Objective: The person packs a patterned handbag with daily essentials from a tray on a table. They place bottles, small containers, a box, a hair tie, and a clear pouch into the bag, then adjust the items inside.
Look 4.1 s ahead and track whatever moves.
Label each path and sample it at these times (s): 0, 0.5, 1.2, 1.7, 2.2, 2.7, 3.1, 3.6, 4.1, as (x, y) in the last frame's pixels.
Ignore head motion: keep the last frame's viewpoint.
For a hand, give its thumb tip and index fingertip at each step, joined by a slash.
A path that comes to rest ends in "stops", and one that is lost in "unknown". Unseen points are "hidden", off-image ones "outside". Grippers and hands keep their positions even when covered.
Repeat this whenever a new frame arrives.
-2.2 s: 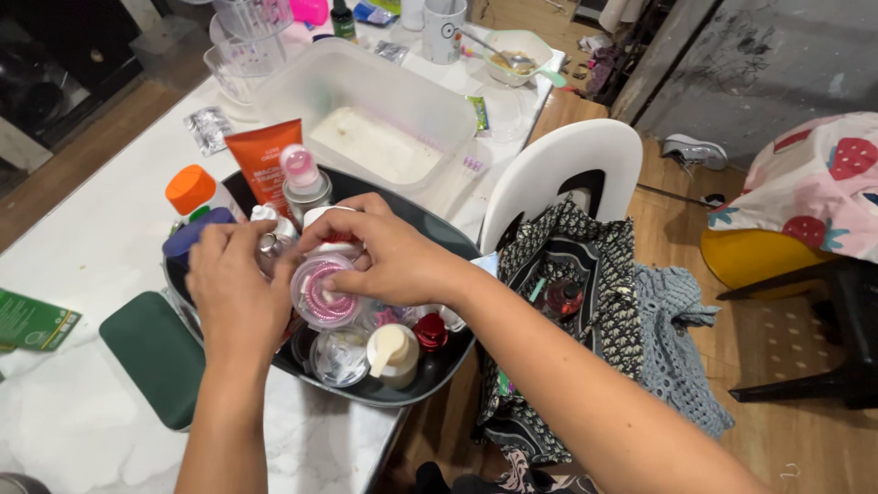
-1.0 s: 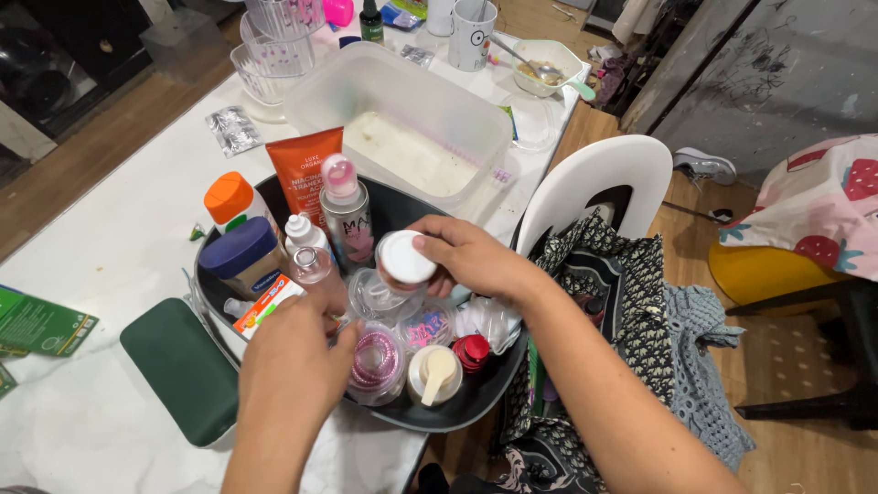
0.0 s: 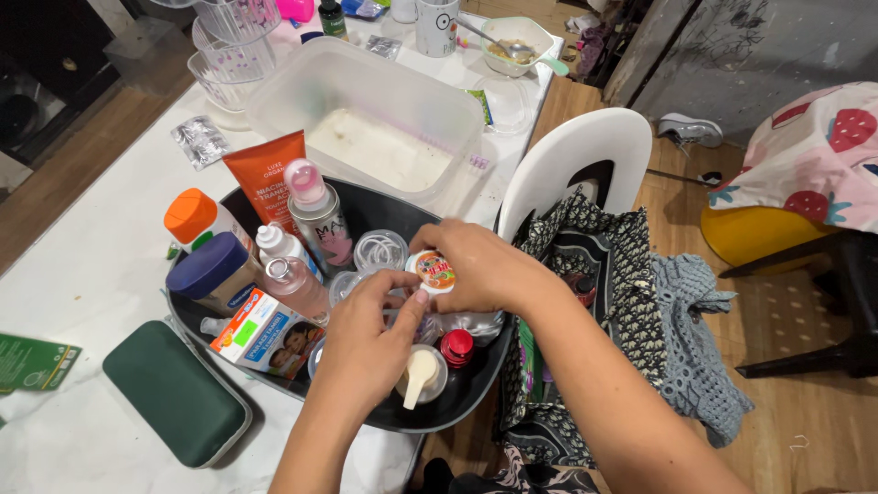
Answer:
small white jar with orange label: (432, 272) (411, 131) (419, 187) (430, 179) stops
left hand: (423, 293)/(415, 284) (374, 277)/(368, 261) (367, 265)/(366, 251) (531, 253)/(534, 231) (676, 270)/(676, 251) (620, 286)/(616, 268) (620, 304)/(616, 290) (628, 279)/(624, 272) (626, 290)/(623, 281)
right hand: (432, 308)/(416, 248) (404, 149)/(415, 106) (429, 197)/(413, 181) (579, 72)/(567, 55) (577, 274)/(573, 282) (590, 316)/(584, 303) (565, 321)/(553, 312) (551, 323)/(539, 315) (552, 327)/(550, 312)

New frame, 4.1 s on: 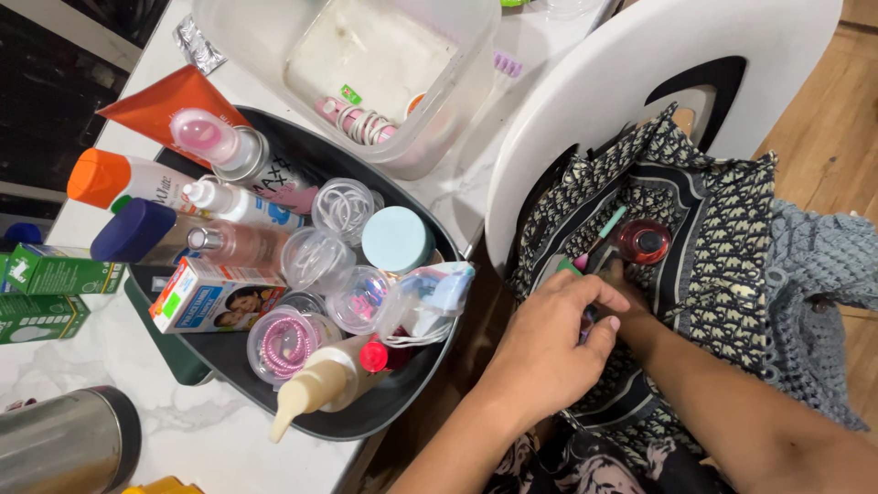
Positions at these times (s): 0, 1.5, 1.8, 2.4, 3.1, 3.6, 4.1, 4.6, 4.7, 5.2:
clear cup of tan rubber bands: hidden hidden (643, 318) (130, 298) (329, 308) (350, 312) stops
clear cup of black hair ties: hidden hidden (734, 374) (422, 216) (323, 221) (360, 216) (371, 230) (382, 236) stops
left hand: (614, 325)/(618, 307) (608, 346)/(612, 314) (608, 431)/(604, 290) (163, 341)/(59, 267) (333, 375)/(299, 284) (328, 330)/(312, 273) (314, 297)/(314, 263) (393, 337)/(391, 292) (538, 377)/(547, 335) (608, 336)/(609, 295)
right hand: (588, 291)/(593, 270) (612, 313)/(598, 302) (794, 412)/(691, 333) (424, 260)/(370, 189) (265, 266)/(280, 196) (324, 246)/(325, 196) (336, 261)/(361, 226) (629, 250)/(622, 247) (626, 293)/(633, 288) (643, 238)/(621, 244)

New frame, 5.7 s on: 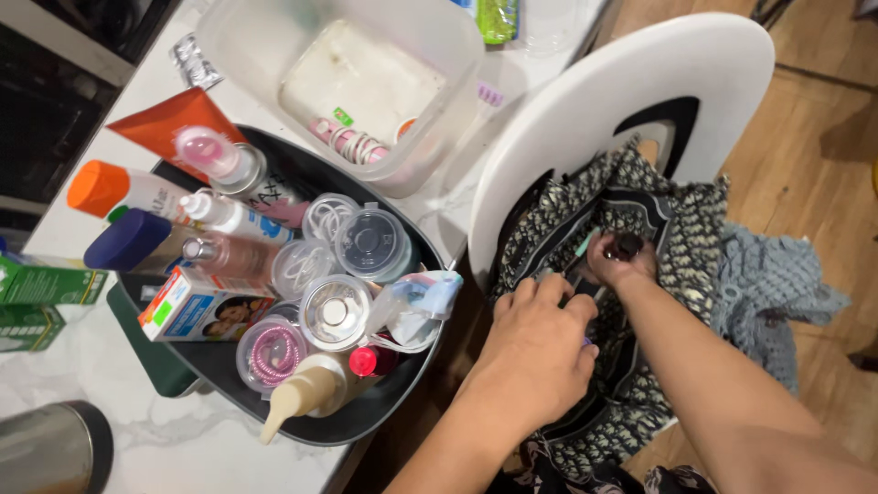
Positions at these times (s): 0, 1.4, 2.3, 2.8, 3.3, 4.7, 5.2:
red-filled bottle with black cap: (621, 250) (227, 259) outside (282, 68) stops
green packet with thin book: (525, 354) (525, 354) (525, 354) (525, 354) (525, 354) (569, 297) (570, 310)
slim mint green tube: (586, 244) (586, 244) (586, 244) (586, 244) (586, 244) (586, 244) (604, 270)
left hand: (589, 355)/(588, 315) (233, 334)/(118, 241) outside (271, 76)/(215, 44) (393, 45)/outside (590, 350)/(559, 315) (588, 376)/(557, 333)
right hand: (640, 233)/(611, 237) (632, 381)/(593, 306) (644, 360)/(612, 322) (677, 323)/(653, 302) (594, 239)/(592, 235) (577, 256)/(579, 251) (596, 278)/(593, 285)

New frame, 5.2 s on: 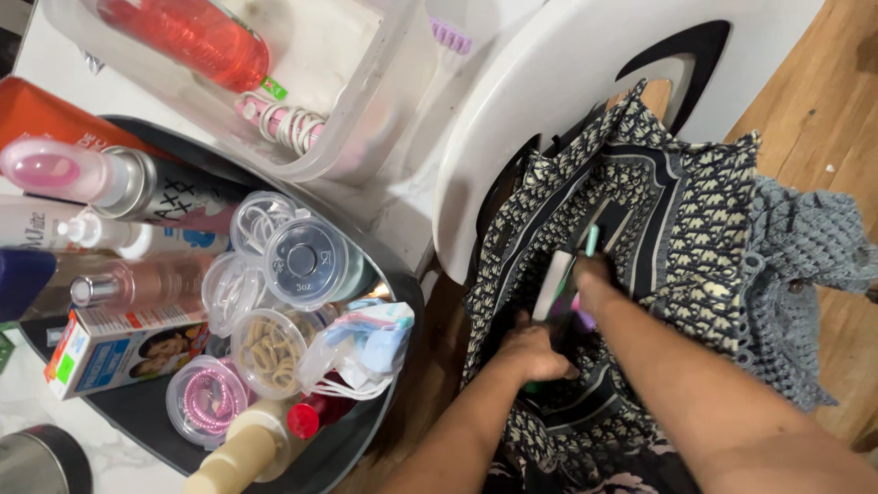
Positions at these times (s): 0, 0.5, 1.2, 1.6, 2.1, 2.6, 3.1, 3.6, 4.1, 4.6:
green packet with thin book: (553, 299) (540, 269) (423, 339) (174, 72) (272, 13) (202, 152) stops
small round purple case: hidden hidden (543, 312) (557, 312) (557, 288) (274, 263) (186, 351) (154, 341) (193, 301) (223, 266)
slim mint green tube: (591, 240) (588, 264) (582, 303) (600, 306) (616, 278) (340, 175) (173, 278) (187, 254) hidden hidden
small tube with pink cap: (584, 317) (577, 330) (564, 352) (575, 348) (576, 327) (448, 269) (385, 250) (327, 233) (274, 217) (266, 217)
left hand: (573, 375)/(540, 324) (569, 356)/(549, 339) (359, 417)/(333, 322) (126, 79)/outside (186, 15)/(217, 1) (108, 295)/(151, 244) (77, 427)/(89, 411) (18, 461)/(12, 436) (90, 414)/(65, 405) (163, 365)/(152, 352)
right hand: (583, 251)/(580, 258) (539, 313)/(527, 316) (550, 318)/(543, 311) (558, 320)/(554, 325) (567, 313)/(569, 316) (172, 395)/(238, 359) (111, 405)/(147, 370) (176, 358)/(150, 335) (144, 387)/(133, 334) (196, 376)/(184, 351)

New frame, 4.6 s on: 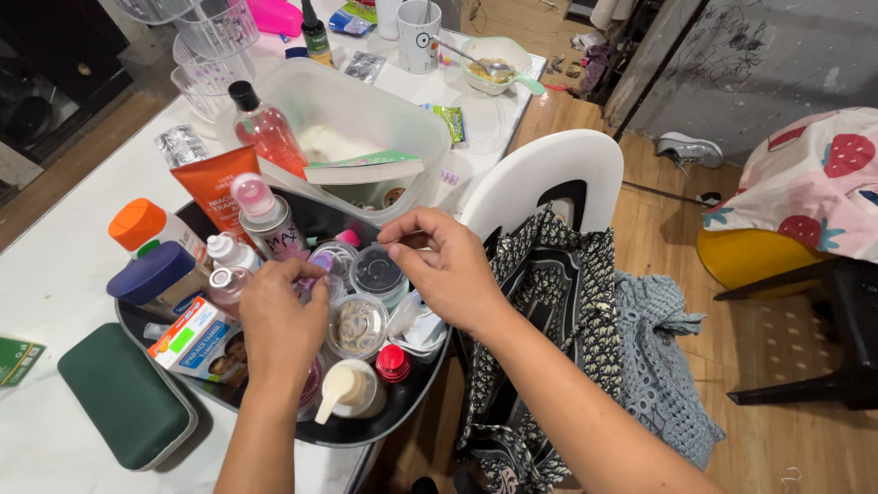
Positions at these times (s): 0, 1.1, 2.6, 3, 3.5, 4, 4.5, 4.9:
small round purple case: (317, 265) (297, 274) (297, 274) (297, 274) (297, 274) (297, 274) hidden hidden
gray-blue crochet bag: (661, 360) (640, 351) (559, 334) stops
dark green zip case: (126, 397) (126, 397) (126, 397) (126, 397) (100, 405) outside (76, 429) (94, 396)
dark gray tray of toiletries: (288, 316) (288, 316) (288, 316) (288, 316) (291, 318) (159, 412) (125, 426) (125, 426)
black and white patterned tote bag: (542, 350) (538, 309) (557, 355) (562, 342) stops
left hand: (324, 282)/(318, 274) (591, 369)/(595, 361) (524, 455)/(520, 425) (179, 438)/(183, 481) (176, 410)/(125, 372) outside (10, 443)/(1, 405) (336, 317)/(332, 285)
right hand: (391, 247)/(386, 234) (635, 370)/(651, 376) (518, 392)/(522, 377) (492, 241)/(483, 246) (413, 317)/(399, 259) (224, 365)/(213, 325) (286, 336)/(281, 309) (582, 352)/(585, 335)

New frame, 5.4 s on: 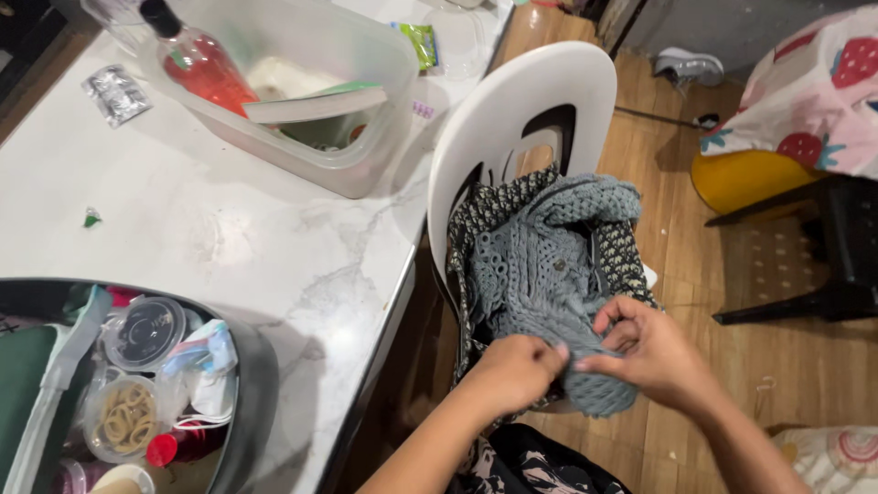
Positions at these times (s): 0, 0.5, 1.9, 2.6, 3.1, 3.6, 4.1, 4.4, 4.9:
gray-blue crochet bag: (551, 285) (555, 284) (555, 278) (551, 280) (572, 289) (566, 291) (585, 304) (581, 304) (569, 302)
pink and black printed pouch: hidden hidden hidden hidden (587, 274) (587, 274) (588, 288) (575, 287) (591, 266)
left hand: (569, 352)/(554, 367) (571, 340)/(557, 365) (553, 362)/(551, 344) (540, 307)/(537, 309) (461, 284)/(446, 284) (554, 342)/(549, 334) (573, 356)/(512, 291) (565, 358)/(510, 295) (570, 290)/(557, 255)
right hand: (580, 367)/(598, 342) (597, 363)/(599, 342) (558, 302)/(574, 271) (576, 292)/(586, 279) (700, 280)/(713, 286) (544, 282)/(555, 289) (572, 271)/(571, 277) (564, 276)/(576, 291) (567, 301)/(572, 305)

